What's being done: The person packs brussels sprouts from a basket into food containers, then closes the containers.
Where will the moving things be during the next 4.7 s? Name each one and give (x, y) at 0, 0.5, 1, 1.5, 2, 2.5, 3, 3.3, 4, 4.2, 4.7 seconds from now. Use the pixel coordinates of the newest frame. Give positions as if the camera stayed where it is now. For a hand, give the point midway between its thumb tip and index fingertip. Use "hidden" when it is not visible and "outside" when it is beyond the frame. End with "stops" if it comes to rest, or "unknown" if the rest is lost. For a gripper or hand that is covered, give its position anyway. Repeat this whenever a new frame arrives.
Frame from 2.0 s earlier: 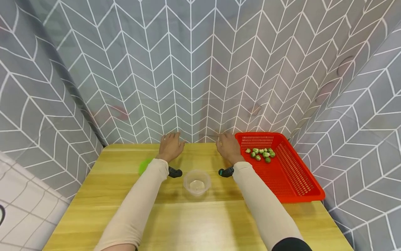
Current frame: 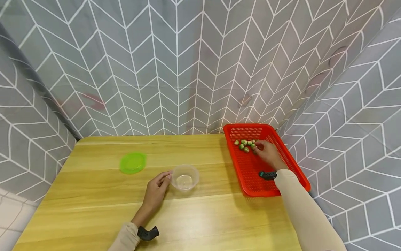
green brussels sprout: (246, 149) (246, 149) (246, 150) (245, 150) (246, 150) (247, 148) (246, 145) (246, 145) (236, 145) (230, 146) (210, 153)
right hand: (254, 147) (250, 149) (246, 150) (246, 150) (245, 150) (247, 148) (246, 145) (245, 145) (235, 146) (229, 147) (209, 154)

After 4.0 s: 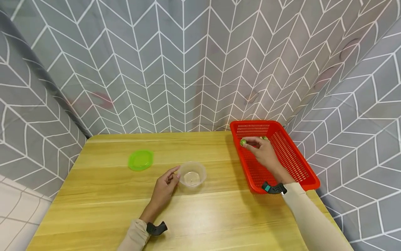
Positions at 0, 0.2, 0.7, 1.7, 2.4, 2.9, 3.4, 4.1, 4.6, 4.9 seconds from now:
green brussels sprout: (243, 142) (238, 143) (217, 151) (190, 165) (184, 172) (184, 174) stops
right hand: (242, 143) (236, 144) (216, 152) (188, 166) (180, 174) (181, 176) (181, 177) (182, 175) (192, 165) (207, 154)

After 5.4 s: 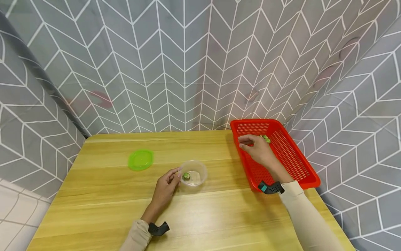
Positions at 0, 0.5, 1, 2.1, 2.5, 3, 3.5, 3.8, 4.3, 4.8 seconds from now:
right hand: (238, 144) (254, 142) (263, 144) (267, 146) (265, 147) stops

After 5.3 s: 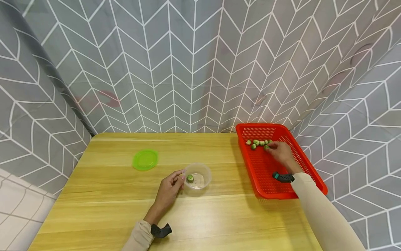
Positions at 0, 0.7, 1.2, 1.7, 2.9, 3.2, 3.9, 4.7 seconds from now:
green brussels sprout: (266, 147) (262, 144) (258, 143) (250, 142) (229, 151) (225, 154) (211, 161) (200, 169)
right hand: (267, 148) (262, 144) (258, 143) (250, 143) (229, 152) (224, 155) (210, 162) (198, 170)

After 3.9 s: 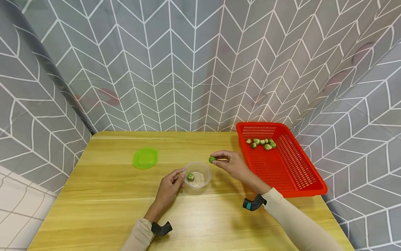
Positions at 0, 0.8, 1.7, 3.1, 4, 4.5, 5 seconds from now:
green brussels sprout: (212, 160) (200, 167) (192, 174) (192, 178) (193, 180) (193, 181) (195, 183)
right hand: (211, 161) (199, 169) (189, 176) (187, 181) (187, 182) (187, 181) (191, 175)

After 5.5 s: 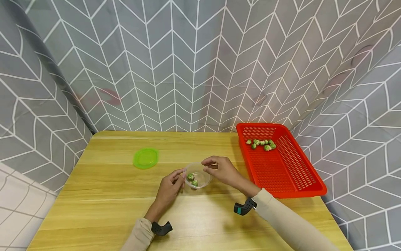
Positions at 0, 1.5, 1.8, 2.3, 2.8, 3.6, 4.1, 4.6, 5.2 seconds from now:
right hand: (201, 168) (231, 149) (236, 147) (244, 143) (250, 143) (254, 143) (254, 144) stops

